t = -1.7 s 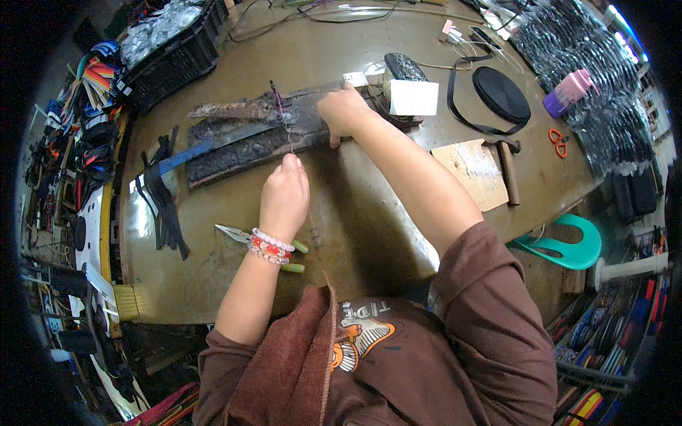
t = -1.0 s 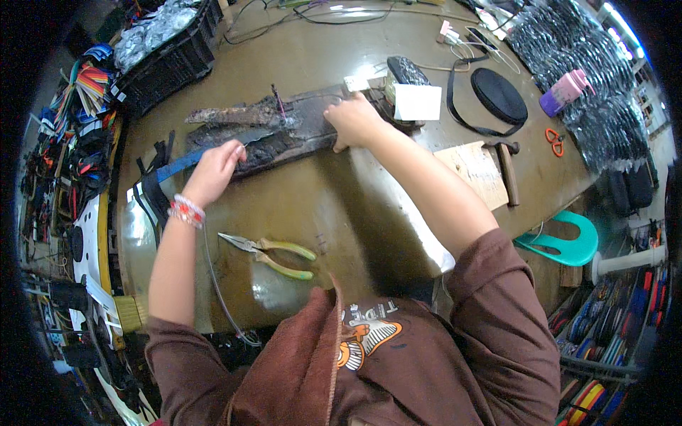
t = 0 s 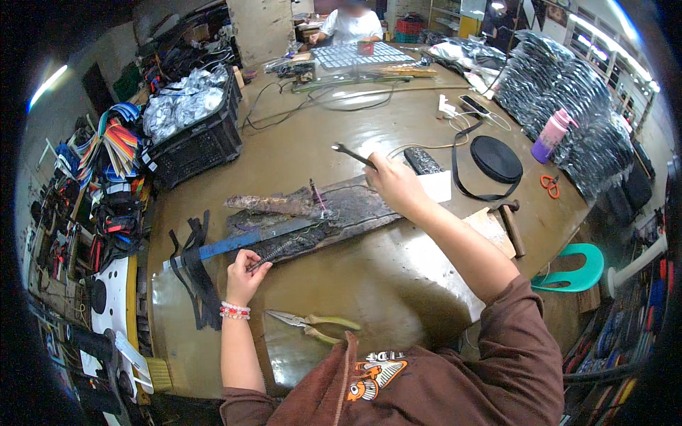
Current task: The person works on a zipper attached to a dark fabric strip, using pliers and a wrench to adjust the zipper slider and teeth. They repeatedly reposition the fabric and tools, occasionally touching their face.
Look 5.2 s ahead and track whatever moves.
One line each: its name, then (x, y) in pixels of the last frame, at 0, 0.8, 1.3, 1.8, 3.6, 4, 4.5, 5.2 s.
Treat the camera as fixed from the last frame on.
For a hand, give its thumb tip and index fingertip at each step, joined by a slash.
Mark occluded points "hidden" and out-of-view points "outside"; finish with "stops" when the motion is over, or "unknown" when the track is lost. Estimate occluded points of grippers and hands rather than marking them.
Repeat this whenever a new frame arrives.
small steel wrench: (357, 157) (307, 186) (338, 164) (342, 181) (358, 188) (339, 179) (334, 182) (331, 182)
right hand: (372, 173)/(373, 168) (341, 181)/(330, 173) (359, 178)/(356, 172) (353, 180)/(357, 178) (360, 183)/(370, 192) (355, 180)/(354, 177) (348, 185)/(350, 183) (346, 184)/(347, 181)

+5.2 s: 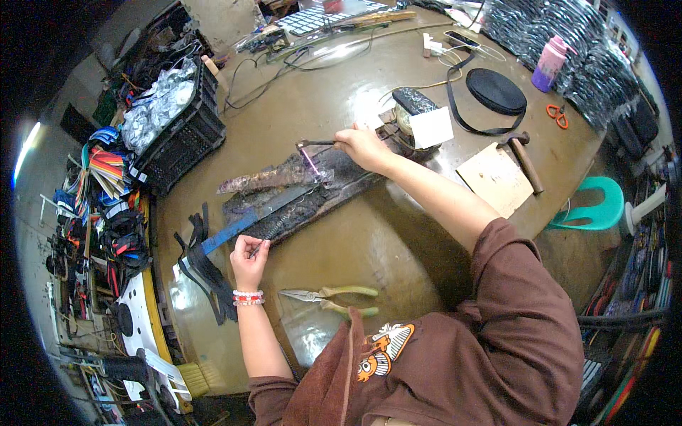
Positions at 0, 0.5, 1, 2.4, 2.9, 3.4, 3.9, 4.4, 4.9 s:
long coiled metal wire: (270, 236) (271, 236) (271, 237) (318, 209) (338, 206) (340, 209) (311, 217) (262, 186) (238, 240)
small steel wrench: (322, 143) (324, 135) (356, 141) (359, 153) stops
left hand: (266, 241)/(257, 244) (266, 241)/(258, 244) (268, 242)/(259, 246) (323, 217)/(317, 229) (349, 219)/(344, 224) (350, 221)/(345, 225) (312, 228)/(311, 230) (268, 192)/(261, 190) (231, 250)/(224, 256)
right hand: (338, 141)/(338, 138) (337, 144)/(336, 142) (366, 148)/(370, 142) (371, 194)/(355, 164) (368, 191)/(362, 169) (369, 191)/(361, 169) (370, 190)/(361, 167) (367, 193)/(353, 165) (526, 168)/(530, 137)

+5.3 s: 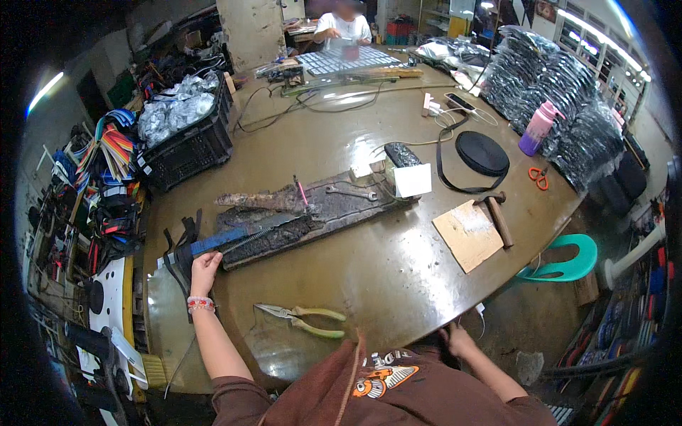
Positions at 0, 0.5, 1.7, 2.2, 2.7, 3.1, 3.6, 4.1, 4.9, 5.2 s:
small steel wrench: (351, 193) (351, 193) (351, 193) (347, 192) (329, 158) (307, 173) (321, 180) (339, 187) (333, 195) (328, 184)
right hand: (440, 337)/(449, 329) (449, 337)/(450, 341) (381, 203)/(381, 201) (367, 194)/(369, 188) (360, 158)/(350, 154) (338, 162)/(325, 161) (346, 172)/(341, 169) (354, 185)/(356, 185) (346, 190)/(354, 195) (338, 179)/(347, 184)

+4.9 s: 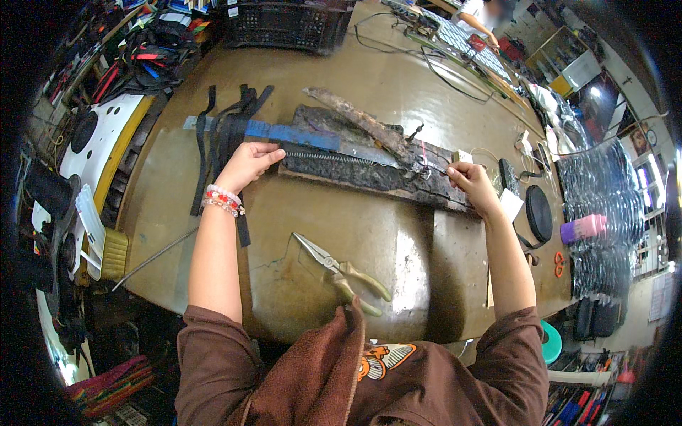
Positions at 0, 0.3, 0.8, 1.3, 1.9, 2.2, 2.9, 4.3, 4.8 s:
long coiled metal wire: (291, 154) (291, 154) (291, 154) (288, 153) (275, 180) (287, 207) (351, 182) (396, 192) (408, 203)
small steel wrench: (437, 167) (433, 152) (438, 144) (441, 160) (431, 175) stops
left hand: (283, 153)/(282, 153) (282, 153)/(281, 152) (282, 152)/(281, 154) (280, 153)/(277, 152) (259, 186)/(240, 196) (263, 224)/(252, 238) (360, 186)/(337, 192) (394, 201)/(376, 204) (408, 217)/(395, 218)
right hand: (447, 170)/(447, 178) (442, 154)/(443, 163) (449, 145)/(448, 149) (445, 157)/(445, 160) (353, 205)/(344, 202) (278, 204)/(263, 214) (292, 233)/(294, 239) (409, 191)/(416, 187) (414, 188)/(414, 186)

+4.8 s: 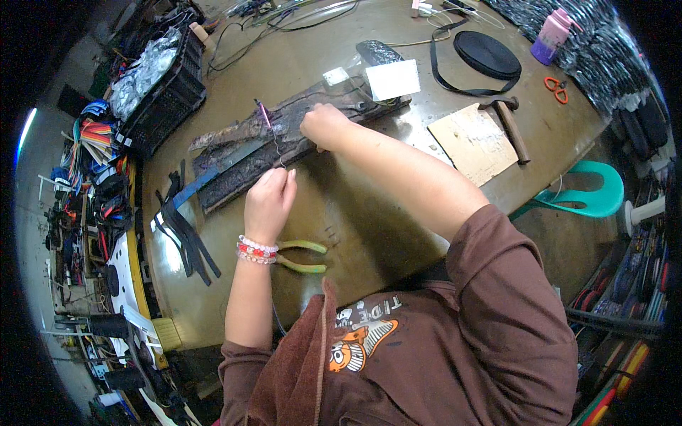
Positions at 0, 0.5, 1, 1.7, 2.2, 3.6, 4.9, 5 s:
long coiled metal wire: (282, 164) (286, 162) (289, 164) (274, 176) (202, 222) (229, 186) (239, 172) (239, 174)
left hand: (292, 175)/(282, 184) (298, 172)/(288, 182) (301, 174)/(292, 183) (278, 184)/(268, 199) (225, 154)/(213, 164) (308, 164)/(304, 164) (247, 172)/(241, 178) (246, 172)/(240, 173)
right hand: (317, 138)/(319, 135) (326, 153)/(321, 127) (326, 150)/(319, 129) (327, 150)/(319, 126) (324, 154)/(316, 120) (319, 149)/(315, 124) (331, 99)/(327, 86) (333, 83)/(327, 72)

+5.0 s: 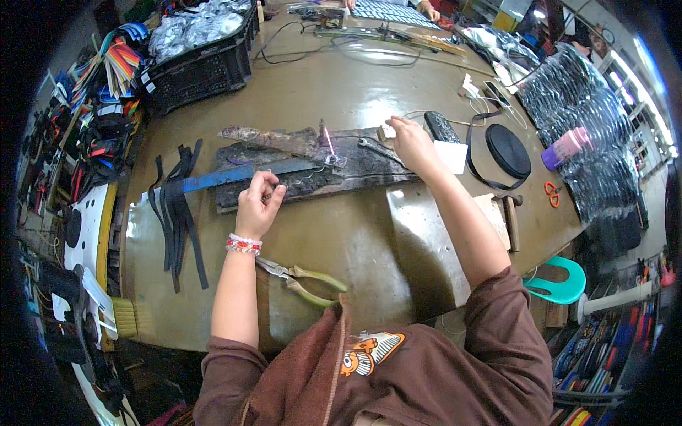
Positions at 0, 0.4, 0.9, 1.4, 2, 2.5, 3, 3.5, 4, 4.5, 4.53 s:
long coiled metal wire: (273, 183) (279, 192) (278, 183) (276, 189) (255, 216) (256, 211) (263, 210) stops
small steel wrench: (380, 150) (380, 150) (380, 150) (380, 150) (380, 150) (382, 148) (381, 163) (366, 163) (365, 165) (320, 187) (316, 183)
left hand: (283, 185)/(273, 183) (287, 190)/(278, 177) (284, 185)/(277, 178) (284, 193)/(271, 179) (257, 226)/(209, 201) (252, 223)/(215, 203) (246, 216)/(215, 202) stops
right hand: (392, 135)/(389, 122) (412, 191)/(403, 159) (415, 330)/(415, 318) (453, 321)/(444, 315) (397, 137)/(389, 121) (398, 158)/(401, 154) (399, 181)/(393, 171) (388, 174)/(380, 168) (387, 171)/(378, 168) (311, 211)/(305, 196) (307, 207)/(303, 192)

